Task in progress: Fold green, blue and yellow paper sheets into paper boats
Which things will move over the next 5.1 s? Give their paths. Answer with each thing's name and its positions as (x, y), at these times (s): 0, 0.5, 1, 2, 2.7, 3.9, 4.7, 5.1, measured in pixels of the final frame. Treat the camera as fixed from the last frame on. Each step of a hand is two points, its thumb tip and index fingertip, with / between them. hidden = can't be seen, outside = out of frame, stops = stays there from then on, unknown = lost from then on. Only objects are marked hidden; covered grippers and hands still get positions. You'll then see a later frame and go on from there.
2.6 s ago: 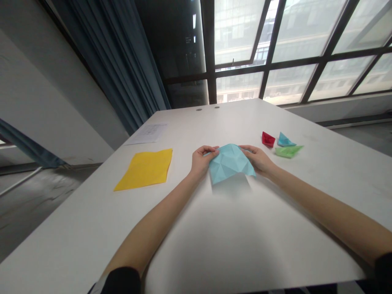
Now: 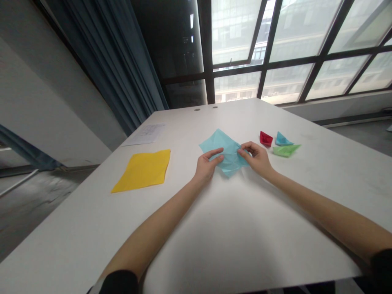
creased light blue paper sheet: (226, 153) (230, 154) (230, 156) (230, 159) (229, 159) (227, 162) (225, 164) (224, 163)
left hand: (225, 157)/(222, 150) (227, 158)/(224, 152) (230, 161)/(226, 150) (228, 161)/(227, 159) (225, 164)/(227, 164) (223, 156)/(222, 158) (220, 154)/(220, 153) (220, 153)/(220, 153)
right hand: (239, 151)/(240, 152) (239, 152)/(241, 152) (238, 155)/(240, 155) (237, 159)/(238, 158) (238, 160)/(240, 154) (235, 160)/(237, 154) (231, 162)/(233, 157) (232, 160)/(232, 159)

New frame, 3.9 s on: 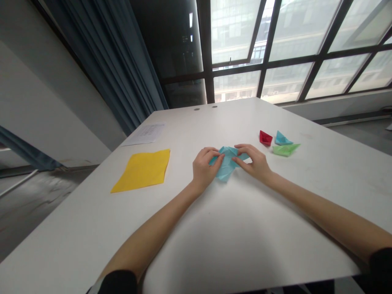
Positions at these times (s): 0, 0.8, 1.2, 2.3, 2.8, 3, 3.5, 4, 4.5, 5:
creased light blue paper sheet: (227, 162) (224, 164) (223, 163) (227, 152) (225, 155) (225, 158) (226, 156) (229, 150) (229, 149) (231, 152)
right hand: (235, 160)/(237, 154) (230, 162)/(233, 157) (231, 160)/(231, 159) (239, 160)/(236, 160) (235, 163)/(231, 161) (233, 164)/(229, 161) (240, 148)/(237, 145) (244, 145)/(246, 134) (243, 146)/(242, 139) (242, 148)/(238, 144)

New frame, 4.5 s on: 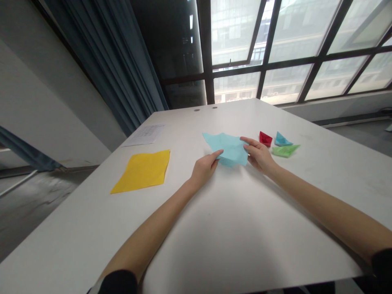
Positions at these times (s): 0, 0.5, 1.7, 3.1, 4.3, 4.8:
creased light blue paper sheet: (229, 149) (231, 153) (230, 152) (231, 151) (228, 160) (230, 164)
left hand: (218, 161)/(222, 152) (220, 162)/(224, 151) (222, 161)/(224, 158) (222, 161)/(223, 154) (224, 163)/(226, 159) (231, 164)/(229, 160)
right hand: (243, 147)/(242, 140) (242, 149)/(238, 144) (242, 155)/(238, 148) (244, 148)/(243, 141) (235, 163)/(235, 164) (237, 161)/(234, 161)

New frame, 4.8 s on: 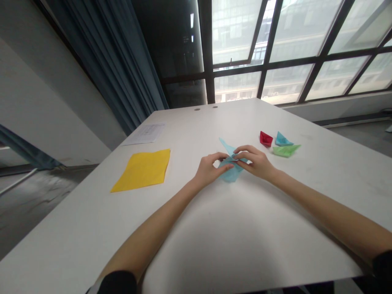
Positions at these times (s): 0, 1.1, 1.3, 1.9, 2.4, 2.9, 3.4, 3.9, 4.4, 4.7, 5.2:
creased light blue paper sheet: (231, 163) (226, 165) (224, 162) (228, 163) (228, 169) (224, 172) (221, 164) (219, 162) (222, 161) stops
left hand: (232, 164)/(230, 160) (221, 163)/(225, 157) (217, 159)/(221, 153) (218, 170)/(220, 157) (223, 171)/(223, 165) (221, 165)/(223, 159) (216, 164)/(216, 154) (214, 161)/(215, 152) (217, 160)/(217, 154) (218, 160)/(219, 151) (218, 157)/(219, 151)
right hand: (238, 161)/(235, 161) (239, 164)/(238, 165) (240, 163)/(239, 163) (240, 162)/(239, 162) (239, 164)/(238, 166) (237, 168)/(235, 169) (239, 163)/(235, 163) (238, 162)/(235, 160) (238, 163)/(237, 163) (239, 163)/(239, 165) (239, 162)/(241, 166)

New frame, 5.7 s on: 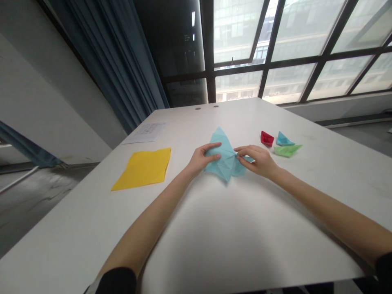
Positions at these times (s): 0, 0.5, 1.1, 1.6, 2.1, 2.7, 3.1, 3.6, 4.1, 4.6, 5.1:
creased light blue paper sheet: (225, 158) (223, 158) (221, 158) (222, 161) (232, 167) (236, 170) (226, 159) (229, 162) (245, 165) (248, 166) (243, 163)
left hand: (221, 157)/(220, 145) (218, 152)/(217, 143) (216, 151)/(215, 143) (220, 152)/(218, 148) (223, 156)/(222, 155) (227, 160)/(228, 156) (222, 157)/(227, 156) (227, 163)/(230, 162) (233, 168)/(236, 169) (233, 171)/(237, 173) (229, 167)/(233, 168)
right hand: (240, 159)/(238, 159) (239, 155)/(238, 150) (242, 151)/(240, 145) (238, 154)/(236, 154) (240, 153)/(239, 152) (240, 153)/(238, 153) (236, 162)/(234, 162) (236, 162)/(235, 160) (247, 138)/(242, 140) (246, 143)/(242, 148) (246, 149)/(239, 147)

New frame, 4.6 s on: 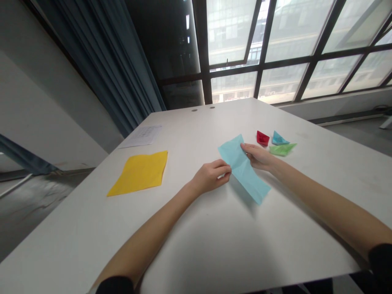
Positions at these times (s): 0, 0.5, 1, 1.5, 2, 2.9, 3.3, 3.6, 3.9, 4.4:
creased light blue paper sheet: (243, 168) (237, 165) (236, 166) (236, 171) (242, 169) (234, 175) (233, 184) (229, 184) (225, 177) (225, 157)
left hand: (227, 174)/(232, 176) (223, 170)/(227, 171) (220, 168)/(223, 170) (222, 168)/(227, 169) (224, 169)/(227, 171) (221, 167)/(223, 169) (221, 167)/(223, 168) (221, 165)/(225, 166) (220, 160)/(220, 157) (224, 163)/(220, 154)
right hand: (240, 145)/(236, 150) (240, 151)/(233, 149) (243, 155)/(238, 139) (240, 153)/(238, 150) (239, 150)/(237, 148) (233, 161)/(229, 161) (236, 164)/(227, 169) (232, 176)/(226, 169) (231, 167)/(227, 166) (233, 160)/(232, 157)

